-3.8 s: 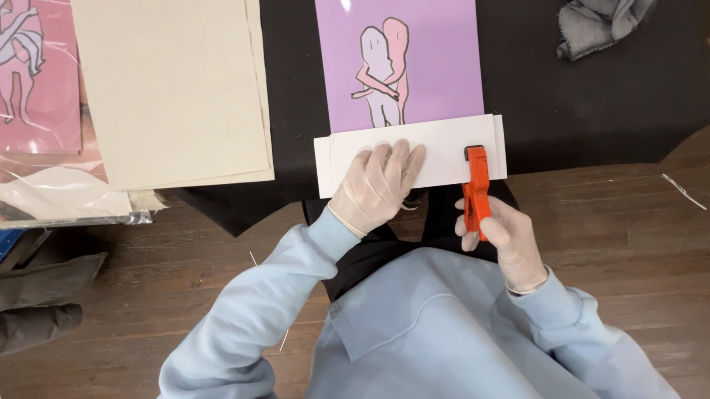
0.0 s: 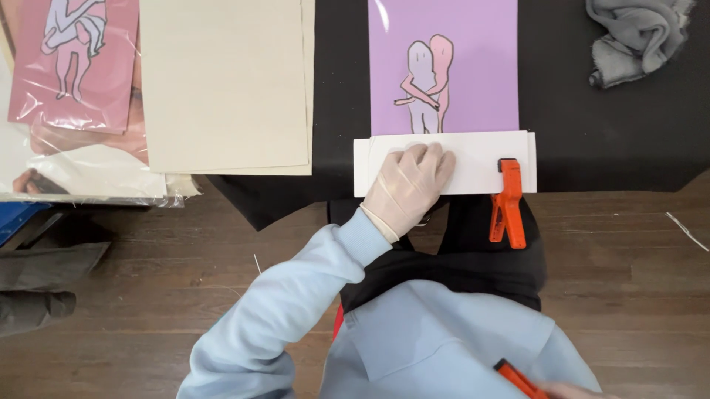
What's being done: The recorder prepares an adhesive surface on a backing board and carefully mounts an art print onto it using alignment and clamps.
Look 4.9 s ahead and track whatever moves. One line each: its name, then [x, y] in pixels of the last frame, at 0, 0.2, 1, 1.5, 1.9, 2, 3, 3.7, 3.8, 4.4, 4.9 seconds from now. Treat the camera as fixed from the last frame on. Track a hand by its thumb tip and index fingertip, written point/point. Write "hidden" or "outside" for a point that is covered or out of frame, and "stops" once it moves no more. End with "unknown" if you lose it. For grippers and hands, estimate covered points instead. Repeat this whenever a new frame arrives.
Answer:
orange spring clamp: hidden [563, 354] [467, 243] [445, 213] [436, 187] [430, 183] [328, 158] stops
white card strips: [457, 163] [460, 165] [483, 144] [489, 144] [480, 141] [476, 139] [348, 148] stops
left hand: [435, 175]/[444, 152] [436, 176]/[447, 151] [448, 137]/[477, 126] [461, 136]/[481, 124] [449, 137]/[469, 122] [454, 134]/[463, 118] [436, 173]/[442, 141] [394, 144]/[389, 114] [393, 144]/[386, 120] [389, 138]/[386, 133] [388, 131]/[376, 122]

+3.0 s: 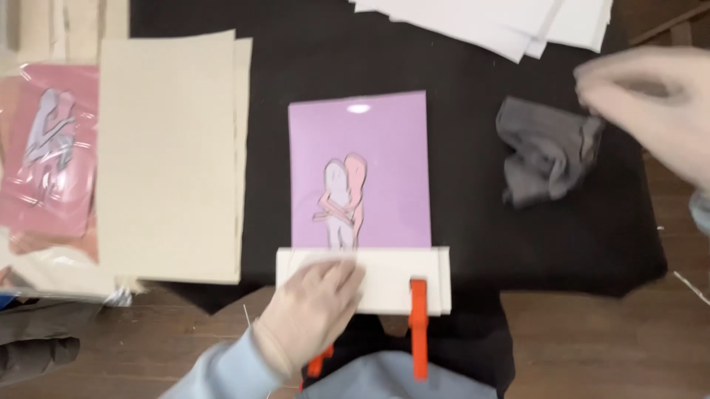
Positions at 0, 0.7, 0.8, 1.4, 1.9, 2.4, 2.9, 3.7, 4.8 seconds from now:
glossy white sheet: hidden outside outside [271, 90] [268, 102] [272, 114] [270, 118] [274, 118] [263, 117]
left hand: [354, 299]/[356, 267] [331, 246]/[325, 214] [332, 242]/[325, 216] [332, 231]/[330, 223] [328, 227]/[319, 214] [324, 234]/[303, 220] [320, 236]/[299, 222] [314, 230]/[290, 215] [313, 139]/[264, 126]
right hand: [587, 100]/[583, 82] outside outside [326, 119]/[311, 117] [300, 139]/[260, 122] [304, 150]/[265, 122] [304, 148]/[264, 122] [306, 149]/[268, 122] [374, 111]/[359, 75]

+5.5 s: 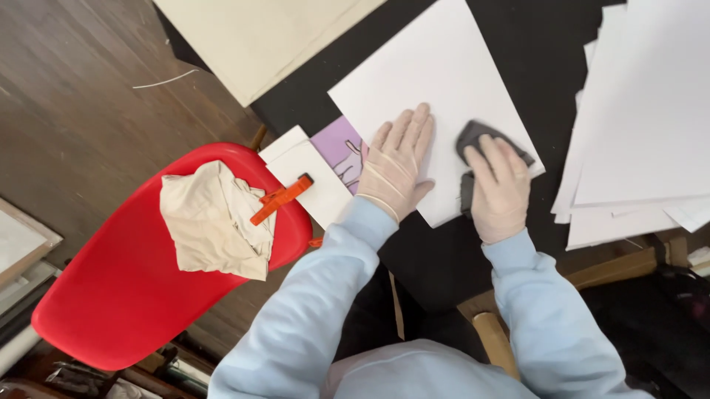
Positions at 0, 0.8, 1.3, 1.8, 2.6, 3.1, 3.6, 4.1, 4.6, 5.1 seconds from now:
gray cloth: [488, 153] [446, 60] [488, 149] [455, 72] [451, 55] [452, 92] [486, 132] [469, 177] [480, 139] [461, 94]
right hand: [476, 174]/[466, 151] [440, 86]/[415, 65] [488, 173]/[464, 146] [448, 112]/[425, 82] [441, 95]/[421, 67] [448, 119]/[433, 91] [475, 160]/[463, 133] [477, 187]/[466, 169] [479, 168]/[458, 139] [456, 134]/[434, 96]

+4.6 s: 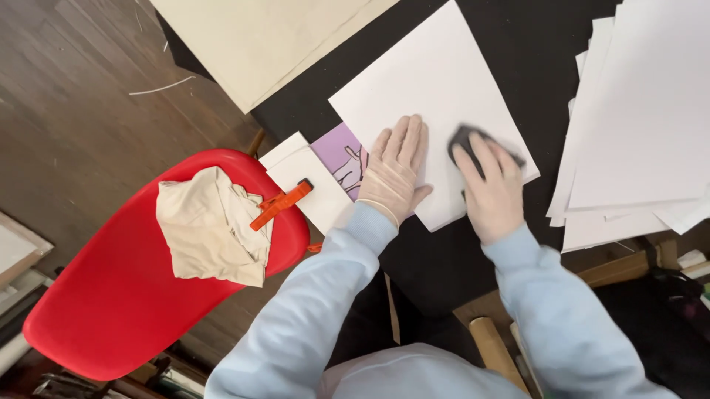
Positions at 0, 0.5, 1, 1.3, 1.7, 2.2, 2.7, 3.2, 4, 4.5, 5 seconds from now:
gray cloth: [479, 150] [462, 106] [452, 91] [447, 84] [470, 179] [471, 129] [451, 78] [451, 60] [460, 225] [498, 247] [498, 247]
left hand: [433, 192]/[424, 124] [432, 193]/[425, 125] [432, 192]/[425, 126] [432, 194]/[424, 126] [432, 191]/[423, 124] [434, 191]/[426, 124] [435, 191]/[426, 124] [433, 190]/[422, 123] [425, 189]/[412, 124] [424, 184]/[412, 120] [375, 207]/[364, 192]
right hand: [478, 178]/[458, 150] [457, 145]/[436, 107] [445, 127]/[427, 96] [440, 123]/[420, 89] [476, 198]/[455, 176] [469, 161]/[453, 136] [446, 105]/[432, 73] [441, 108]/[421, 78] [465, 247]/[452, 224] [471, 177]/[509, 139] [468, 166]/[530, 120]

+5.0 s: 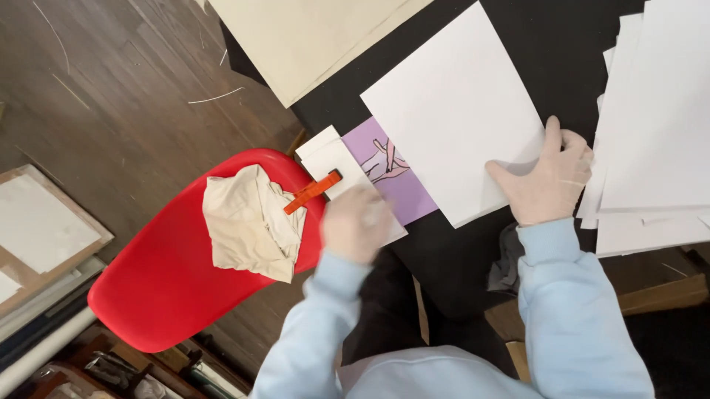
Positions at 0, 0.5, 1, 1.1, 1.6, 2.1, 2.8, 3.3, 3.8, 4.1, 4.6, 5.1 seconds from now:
orange spring clamp: [341, 235] [341, 235] [341, 235] [341, 235] [347, 246] [357, 235] [404, 137] outside outside stops
orange spring clamp: [312, 192] [312, 192] [312, 192] [312, 192] [312, 192] [312, 192] hidden hidden [316, 183] [322, 187] [357, 85] hidden
glossy white sheet: [466, 115] [499, 114] [618, 126] [643, 129] stops
left hand: [393, 202]/[382, 186] [353, 206]/[347, 204] [354, 204]/[348, 198] [352, 204]/[348, 198] [371, 253]/[354, 227] [359, 241]/[352, 232] [395, 163]/[390, 120] outside [320, 202]/[301, 169] [321, 196]/[312, 187] [354, 113]/[345, 62] outside
right hand: [490, 165]/[555, 118] [579, 161]/[596, 145] unknown

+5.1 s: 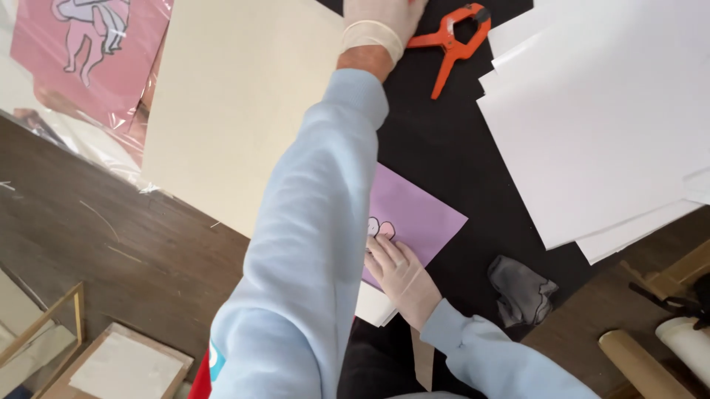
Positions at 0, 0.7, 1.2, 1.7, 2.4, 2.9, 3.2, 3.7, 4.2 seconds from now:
white card strips: [375, 306] [340, 278] [336, 288] [318, 314] [479, 217] [588, 193] [587, 220] stops
purple art print: [402, 227] [402, 227] [402, 227] [402, 227] [402, 227] [402, 227] [414, 213] [417, 222] [420, 245]
left hand: outside/[407, 7] [342, 279]/[345, 266] [335, 288]/[338, 276] [313, 316]/[313, 301] [477, 235]/[455, 199] [391, 303]/[367, 292] [391, 287]/[370, 274] [383, 290]/[369, 277] [376, 323]/[386, 295]
right hand: [387, 275]/[366, 247] [384, 267]/[362, 245] [389, 274]/[364, 248] [392, 268]/[369, 246] [507, 246]/[518, 203] [621, 203]/[637, 167] [492, 261]/[482, 243] [403, 322]/[396, 291] [413, 324]/[413, 304]

